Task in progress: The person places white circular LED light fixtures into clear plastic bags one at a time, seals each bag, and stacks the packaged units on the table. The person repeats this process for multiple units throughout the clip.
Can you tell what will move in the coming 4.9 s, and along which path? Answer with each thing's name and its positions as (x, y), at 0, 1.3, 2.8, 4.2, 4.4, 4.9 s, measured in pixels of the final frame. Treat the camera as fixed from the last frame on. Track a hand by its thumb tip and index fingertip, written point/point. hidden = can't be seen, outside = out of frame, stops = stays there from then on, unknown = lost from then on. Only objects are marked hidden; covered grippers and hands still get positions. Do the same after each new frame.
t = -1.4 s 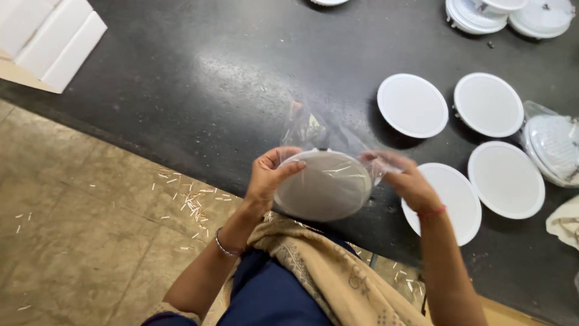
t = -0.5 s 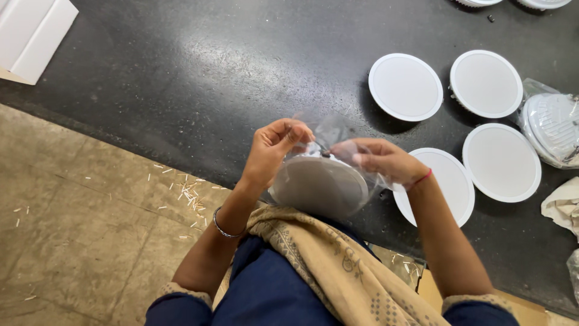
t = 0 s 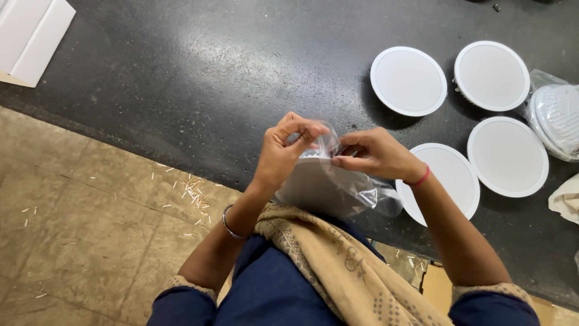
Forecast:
white round LED light in clear bag: (321, 186) (327, 179) (329, 187) (525, 104) (571, 112) (559, 104)
left hand: (318, 131)/(324, 131) (371, 159)/(362, 157) (328, 157)/(336, 158) (207, 139)/(206, 134) (227, 147)/(227, 139) (368, 165)/(371, 156)
right hand: (337, 164)/(339, 157) (342, 138)/(338, 142) (343, 154)/(335, 151) (556, 118)/(553, 114) outside (476, 206)/(467, 210)

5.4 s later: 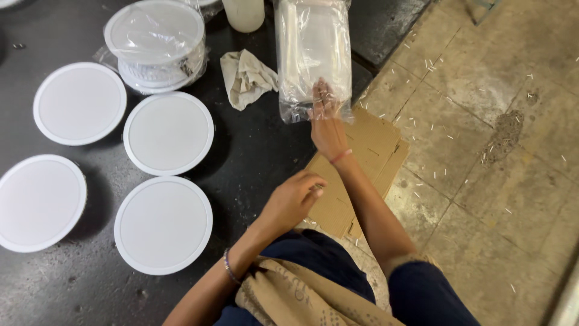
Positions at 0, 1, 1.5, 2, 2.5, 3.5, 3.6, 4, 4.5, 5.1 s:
clear plastic bag: hidden hidden hidden (325, 110) (336, 116) (329, 177) (339, 169) (356, 82) (228, 142) (46, 288)
left hand: (319, 193)/(323, 185) (304, 124)/(306, 98) (303, 123)/(303, 97) (306, 105)/(315, 87) (313, 108)/(318, 77) (350, 97)/(335, 63) (347, 97)/(337, 65) (296, 142)/(303, 125) (192, 158)/(35, 128) outside
right hand: (312, 111)/(316, 85) (312, 107)/(315, 100) (310, 114)/(314, 108) (319, 122)/(321, 129) (358, 125)/(350, 130) (383, 205)/(381, 206) (402, 196)/(388, 193) (419, 47)/(415, 53) (151, 147)/(146, 131) (20, 226)/(13, 224)

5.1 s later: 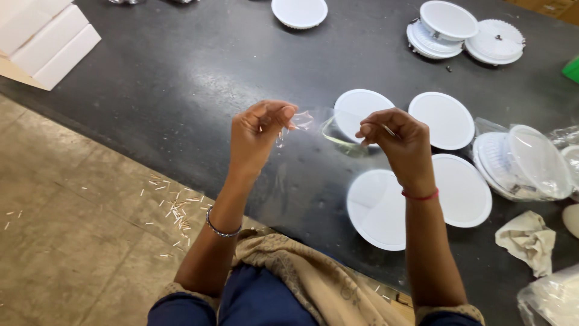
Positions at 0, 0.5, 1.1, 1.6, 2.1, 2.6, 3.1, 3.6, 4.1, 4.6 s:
white round LED light: (364, 113) (364, 113) (364, 113) (364, 113) (364, 113) (353, 111) (338, 126) (306, 153) (282, 171) (278, 164)
clear plastic bag: (321, 149) (300, 156) (271, 155) (244, 34) (244, 101) (233, 103) (214, 153) (212, 130) (220, 134) (204, 144)
left hand: (291, 110)/(293, 108) (262, 108)/(263, 109) (233, 92)/(237, 124) (180, 65)/(188, 35) (237, 163)/(253, 143) (245, 145)/(255, 137) (240, 139)/(252, 137) (245, 145)/(262, 134) (246, 173)/(274, 156) (252, 171)/(273, 152)
right hand: (366, 127)/(367, 123) (339, 107)/(335, 118) (313, 131)/(310, 128) (308, 38)/(310, 40) (323, 152)/(316, 144) (376, 137)/(368, 121) (383, 116)/(376, 123) (355, 152)/(346, 151) (322, 162)/(313, 163) (316, 160)/(308, 163)

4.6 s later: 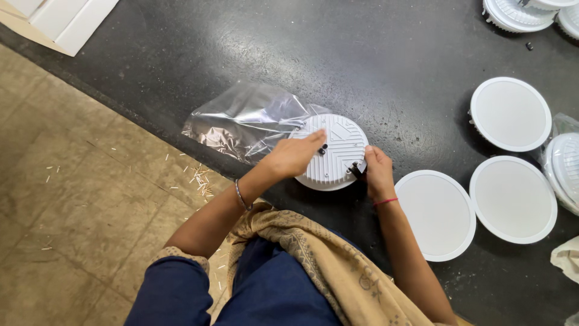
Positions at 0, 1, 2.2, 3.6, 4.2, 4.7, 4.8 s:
white round LED light: (328, 151) (311, 135) (286, 108) (348, 195) (349, 195) (372, 199) (375, 200)
clear plastic bag: (249, 122) (267, 104) (288, 109) (345, 195) (342, 192) (354, 198) (355, 199)
left hand: (298, 155)/(322, 135) (311, 144)/(334, 122) (291, 130)/(305, 111) (353, 158)/(344, 146) (351, 151)/(342, 140) (354, 173)/(359, 162) (362, 181)/(364, 163)
right hand: (366, 146)/(356, 148) (350, 152)/(344, 143) (326, 117)/(318, 112) (353, 176)/(349, 167) (356, 175)/(361, 175) (363, 170)/(356, 165) (362, 168)/(356, 167)

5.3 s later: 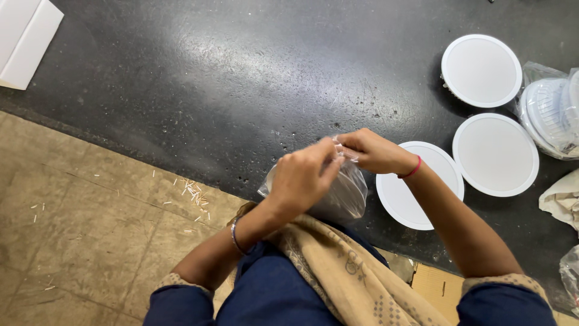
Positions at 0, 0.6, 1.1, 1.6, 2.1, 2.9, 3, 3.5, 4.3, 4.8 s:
white round LED light: (326, 187) (313, 188) (319, 190) (494, 78) outside outside outside outside outside hidden
clear plastic bag: (327, 183) (317, 186) (321, 189) (501, 81) outside outside outside outside outside hidden
clear plastic bag: hidden hidden hidden hidden hidden hidden hidden outside (388, 175) (296, 135)
left hand: (343, 161)/(334, 154) (315, 161)/(323, 162) (319, 152)/(322, 141) (187, 116)/(180, 101) (198, 129)/(195, 118) (509, 256)/(525, 255) (531, 283)/(544, 286) (546, 273)/(576, 276) (372, 135)/(356, 99) (262, 109)/(231, 78)
right hand: (337, 153)/(331, 152) (331, 154)/(331, 159) (322, 176)/(320, 166) outside/(576, 76) outside (531, 266)/(529, 259) (559, 298)/(565, 289) (553, 295)/(561, 284) (459, 173)/(471, 144) (354, 105)/(355, 100)

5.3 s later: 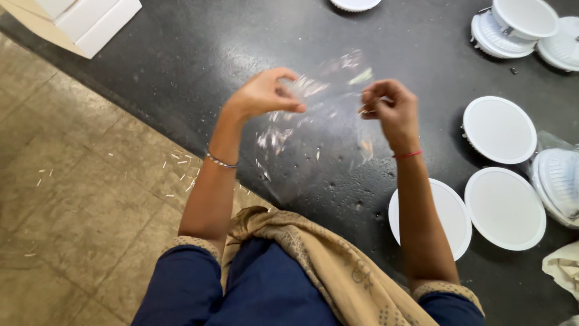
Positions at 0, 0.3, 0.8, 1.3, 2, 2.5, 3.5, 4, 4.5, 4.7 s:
white round LED light: (499, 129) (499, 129) (499, 129) (499, 129) (499, 129) (499, 129) (499, 129) (499, 129) (496, 95) (461, 114)
clear plastic bag: (315, 122) (335, 108) (312, 97) (302, 90) (292, 118) (291, 117) (290, 114) (286, 105) (280, 105) (280, 104)
left hand: (300, 109)/(294, 84) (271, 122)/(272, 116) (263, 69)/(263, 66) (288, 49)/(288, 49) (277, 69)/(277, 75) (256, 60)/(266, 64) (299, 167)/(315, 142) (287, 141)/(305, 114) (288, 144)/(304, 115) (294, 143)/(309, 113)
right hand: (371, 95)/(369, 93) (386, 89)/(387, 90) (374, 96)/(391, 80) (341, 64)/(348, 56) (344, 77)/(338, 70) (360, 55)/(344, 65) (304, 159)/(299, 142) (355, 144)/(352, 142) (499, 112)/(499, 114) (515, 115)/(507, 117)

